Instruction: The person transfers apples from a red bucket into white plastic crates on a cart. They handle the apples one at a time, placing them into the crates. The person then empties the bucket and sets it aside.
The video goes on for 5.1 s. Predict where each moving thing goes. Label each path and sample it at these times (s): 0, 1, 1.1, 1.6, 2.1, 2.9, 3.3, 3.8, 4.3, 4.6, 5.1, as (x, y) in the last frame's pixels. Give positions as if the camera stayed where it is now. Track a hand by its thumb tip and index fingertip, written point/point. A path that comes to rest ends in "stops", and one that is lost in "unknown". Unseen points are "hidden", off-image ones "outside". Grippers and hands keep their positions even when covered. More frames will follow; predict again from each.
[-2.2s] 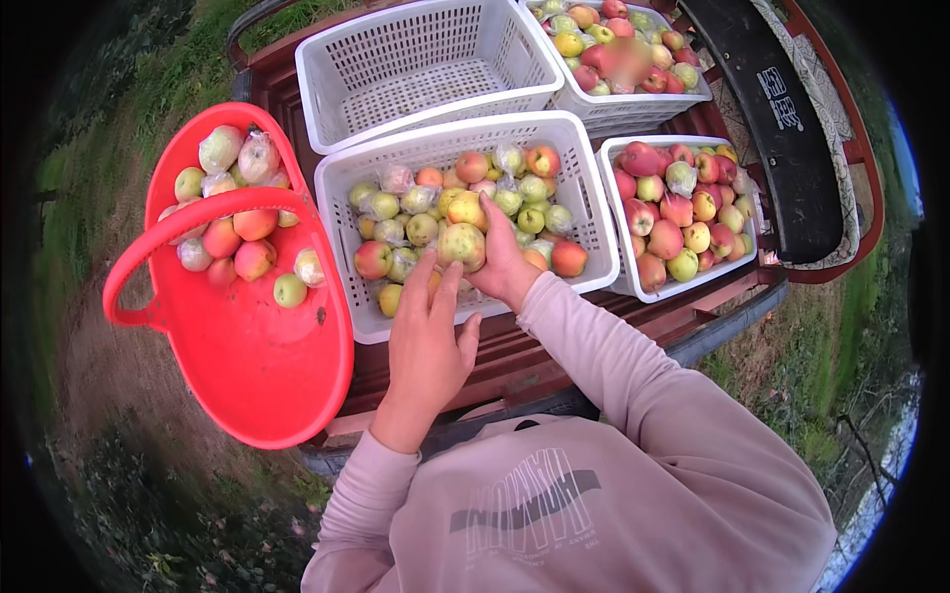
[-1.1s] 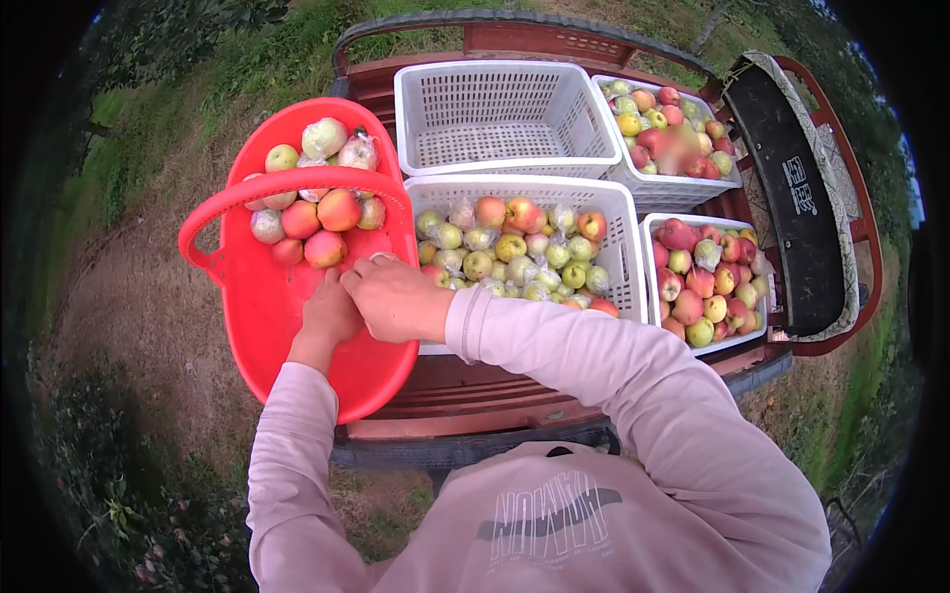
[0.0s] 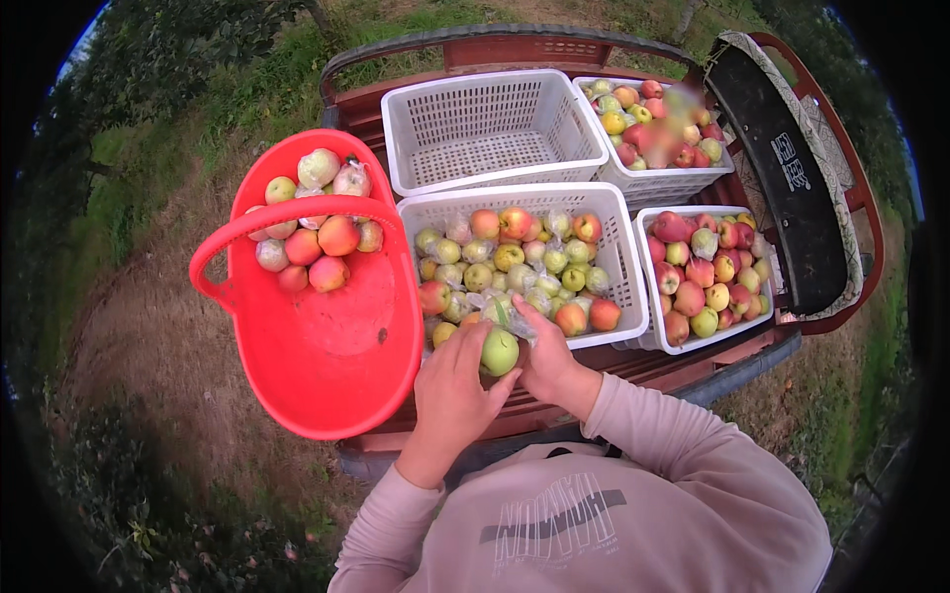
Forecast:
small green apple: (499, 351) (427, 268) stops
bagged green apple: (502, 313) (424, 243) stops
pale pink-yellow apple: hidden (278, 221) (278, 221) (278, 221) (282, 222) (331, 235) (374, 248) (487, 268) (458, 267) (446, 283) (452, 265)
dull pinkish apple: hidden (255, 228) (255, 228) (255, 228) (255, 228) (330, 259) (400, 287) (489, 298) (460, 296) (458, 312) (465, 296)
left hand: (505, 374)/(481, 324) (422, 382)/(402, 372) (423, 378)/(403, 370) (428, 373)/(409, 367) (448, 370)/(428, 365) (451, 374)/(428, 364) (438, 375)/(417, 364) (420, 379)/(399, 368) stops
right hand: (515, 294)/(482, 298) (425, 249)/(439, 247) (451, 258)/(456, 258) (360, 296)/(355, 257) (279, 244)/(273, 211) (264, 241)/(266, 211) (364, 280)/(361, 220) (479, 258)/(490, 263) (446, 269)/(467, 263) (436, 289)/(456, 271) (440, 274)/(462, 262)

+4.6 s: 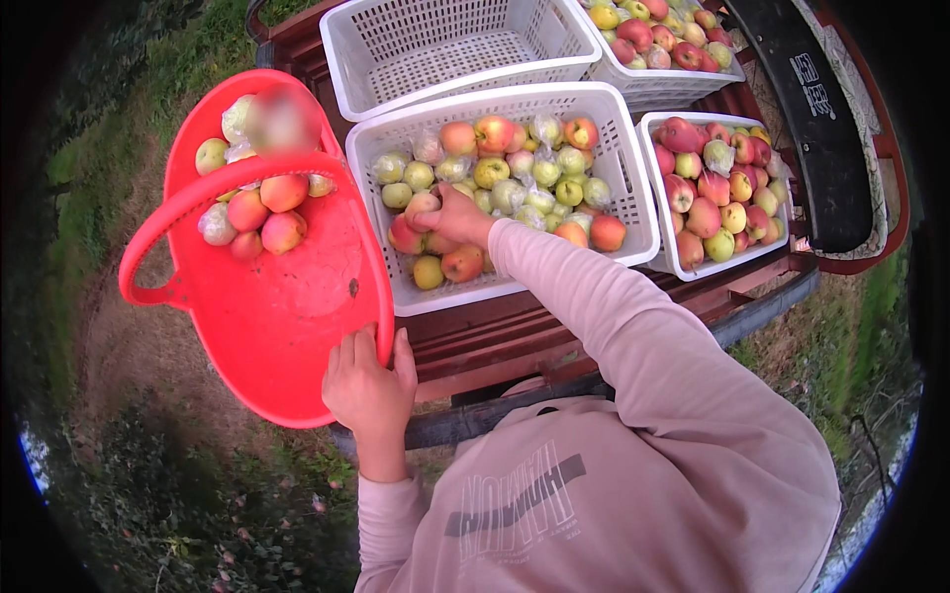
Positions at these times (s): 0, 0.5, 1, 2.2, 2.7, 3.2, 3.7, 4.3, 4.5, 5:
pale pink-yellow apple: (423, 209) (427, 188) (453, 218) stops
dull pinkish apple: (441, 240) (446, 223) (404, 265) hidden hidden hidden (413, 261) stops
bagged pale apple: hidden hidden hidden hidden (339, 135) (384, 273) (501, 234) (447, 183) stops
bagged yellow-pink apple: hidden hidden hidden (239, 171) (265, 179) (293, 187) (454, 310) (472, 256) (462, 244) (516, 250)
left hand: (396, 335)/(374, 330) (400, 334)/(373, 330) (399, 333)/(374, 330) (294, 190)/(271, 180) (312, 143)/(281, 127) (311, 198)/(281, 167) (454, 345)/(465, 271) (462, 278)/(459, 232) (463, 261)/(452, 214) (429, 261)/(421, 238)
right hand: (411, 218)/(434, 193) (414, 201)/(439, 183) (413, 279)/(399, 246) (284, 143)/(294, 97) (326, 154)/(335, 125) (396, 303)/(380, 226) (490, 250)/(513, 218) (435, 191)/(463, 172) (441, 196)/(458, 188) (495, 186)/(510, 176)

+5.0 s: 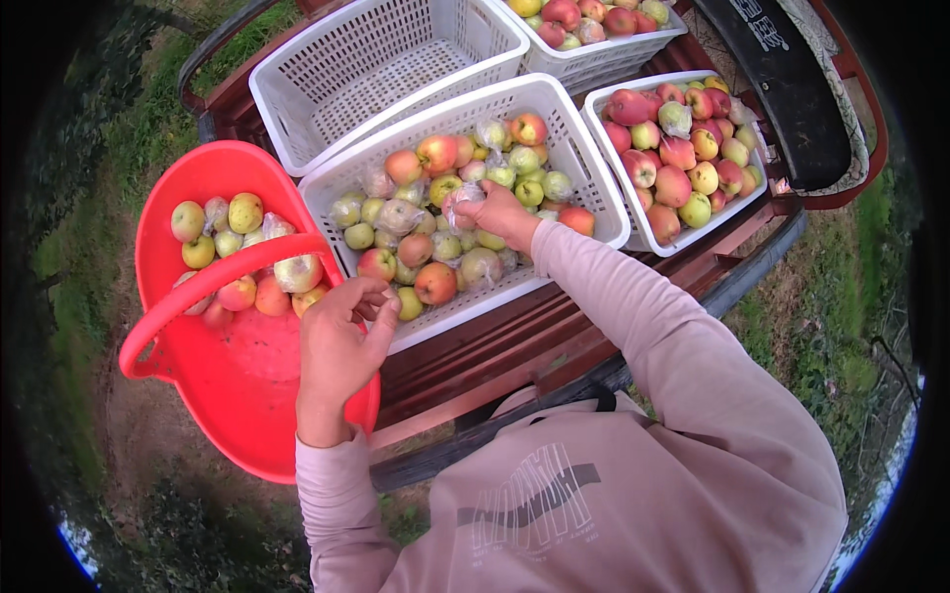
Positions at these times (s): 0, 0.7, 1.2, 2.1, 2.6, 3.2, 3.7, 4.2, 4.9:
large bagged pale green apple: (297, 271) (297, 271) (367, 227) (465, 175) stops
red-orange apple: (272, 296) (266, 274) (277, 292) (309, 342) (404, 304) (489, 147) stops
yellow and red apple: (309, 301) (309, 301) (309, 301) (309, 301) (309, 301) (309, 301) (309, 296) (386, 331) (541, 164)
red apple: (236, 292) (236, 292) (236, 292) (236, 292) (236, 292) (236, 292) (236, 292) (236, 292) (246, 313)
bagged pinkish apple: (465, 203) (434, 213) stops
left hand: (390, 307)/(377, 286) (312, 306)/(279, 270) (298, 300)/(273, 266) (321, 377)/(298, 293) (404, 355)/(371, 280) (317, 319)/(282, 280) (325, 308)/(291, 282) (401, 372)/(357, 290) (268, 325)/(231, 298)
right hand: (448, 207)/(464, 191) (388, 312)/(374, 296) (297, 288)/(285, 265) (448, 186)/(479, 163) (395, 299)/(387, 269) (474, 162)/(506, 127) (454, 282)/(458, 257) (391, 330)/(385, 300) (554, 178)/(546, 143)

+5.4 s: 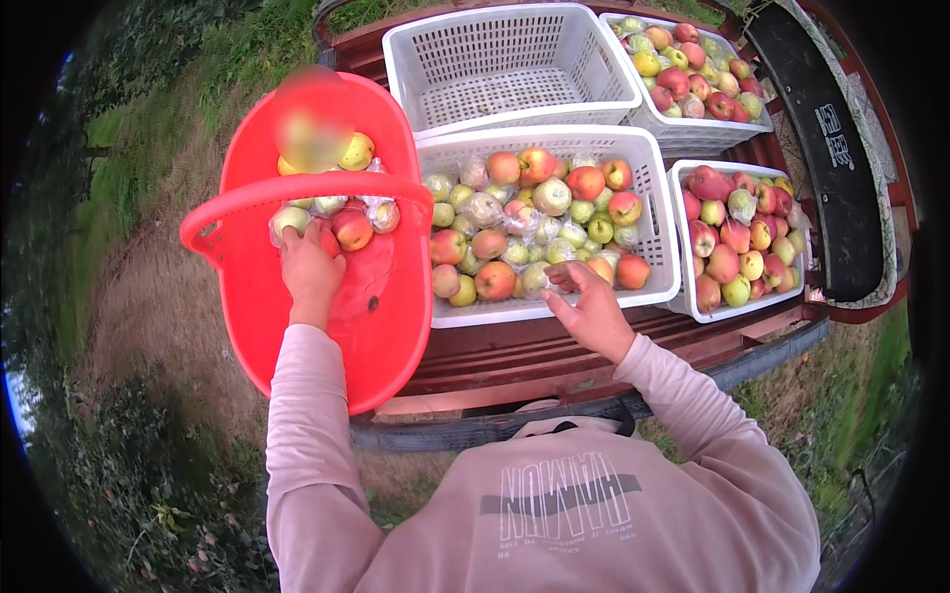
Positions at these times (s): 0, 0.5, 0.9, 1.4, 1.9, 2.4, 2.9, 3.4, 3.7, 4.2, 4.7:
red apple: (327, 237) (455, 279) (607, 235) (591, 226) stops
red apple with yellow top: (352, 228) (352, 228) (352, 228) (367, 227) (410, 317) (603, 256) (621, 241) stops
small bagged yellow-green apple: (383, 215) (383, 215) (383, 215) (383, 215) (383, 215) (383, 215) (379, 220) (376, 239) (388, 255) (524, 279) (624, 275)
bagged cream and pink apple: (289, 225) (289, 225) (289, 225) (289, 225) (289, 225) (289, 225) (289, 225) (289, 225) (289, 225) (289, 225) (384, 238)
left hand: (334, 257)/(318, 221) (458, 318)/(452, 246) (347, 234)/(332, 200) (357, 247)/(351, 207) (386, 359)/(417, 285) (370, 241)/(353, 208) (391, 230)/(363, 207) (388, 249)/(370, 228) (391, 285)/(380, 235) (395, 281)/(393, 237) (390, 263)/(375, 217)
right hand: (546, 293)/(552, 274) (466, 275)/(455, 259) (590, 248)/(614, 223) (587, 236)/(614, 219) (490, 290)/(475, 281) (582, 270)/(600, 239) (618, 255)/(634, 224) (530, 289)/(532, 274) (496, 302)/(497, 283) (521, 278)/(527, 262) (620, 288)/(629, 258)

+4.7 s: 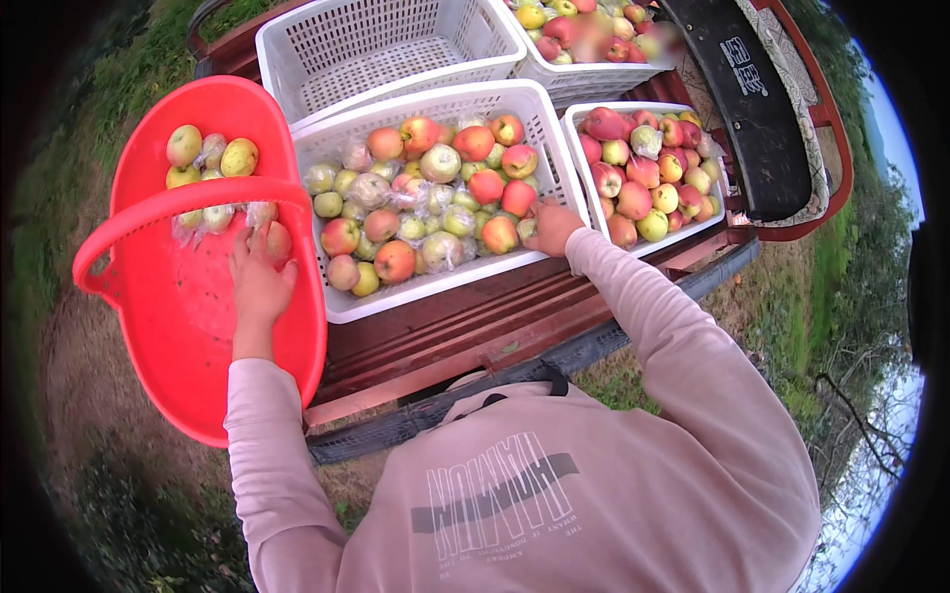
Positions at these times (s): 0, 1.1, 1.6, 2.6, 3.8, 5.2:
small bagged yellow-green apple: (530, 230) hidden (513, 238) stops
bagged cream and pink apple: (275, 243) (253, 247) (402, 250) (508, 207) (498, 115) (498, 115)
loosely bagged green apple: (260, 212) (260, 212) (260, 212) (270, 226) (348, 261) (526, 132)
left hand: (288, 267)/(265, 223) (252, 255)/(248, 228) (309, 280)/(312, 237) (282, 226)/(259, 210) (349, 274)/(324, 235) (265, 225)/(237, 219)
right hand: (529, 243)/(533, 212) (436, 228)/(438, 225) (410, 234)/(408, 230) (503, 224)/(522, 189) (420, 179)/(419, 173) (434, 281)/(433, 267)

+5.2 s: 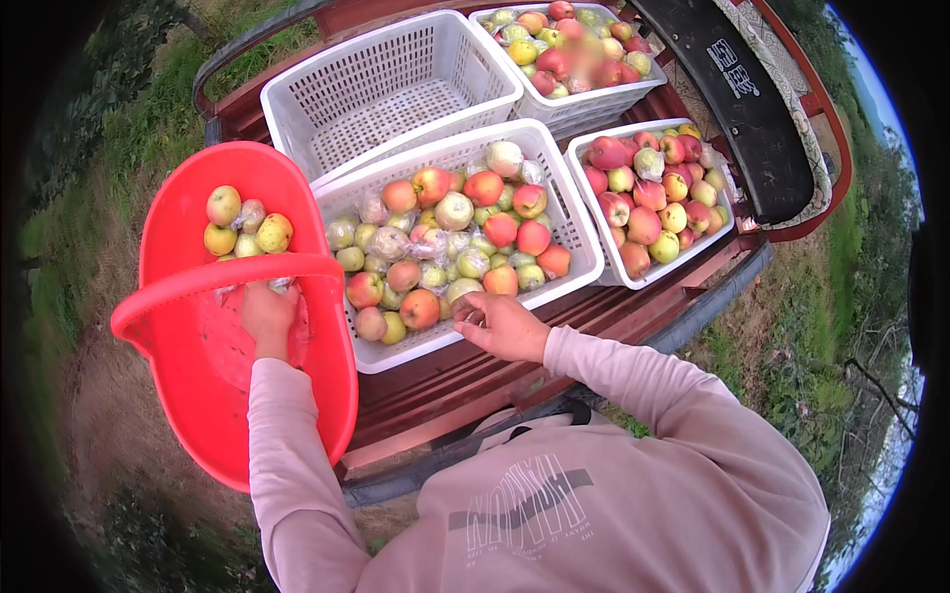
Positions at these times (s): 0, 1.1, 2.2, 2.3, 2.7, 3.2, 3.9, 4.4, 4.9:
small bagged pale apple: (278, 286) (555, 231) stops
small bagged pale green apple: hidden (292, 280) (289, 308) (287, 331) (403, 339) (524, 213) (506, 213) stops
bagged yellow-green apple: hidden (264, 286) (264, 286) (264, 286) (264, 286) (262, 288) (276, 289) (345, 381) (457, 276)
left hand: (291, 282)/(263, 276) (302, 298)/(285, 269) (298, 318)/(275, 297) (299, 340)/(279, 312) (391, 379)/(385, 317) (265, 290)/(235, 278) (288, 296)/(260, 282) (349, 409)/(351, 355) (291, 307)/(275, 290)
right hand: (458, 327)/(456, 313) (534, 231)/(546, 225) (531, 241)/(546, 225) (514, 258)/(523, 243) (405, 305)/(392, 315) (519, 206)/(535, 202) (527, 233)/(530, 218) (415, 355)/(411, 355) (443, 269)/(451, 261)

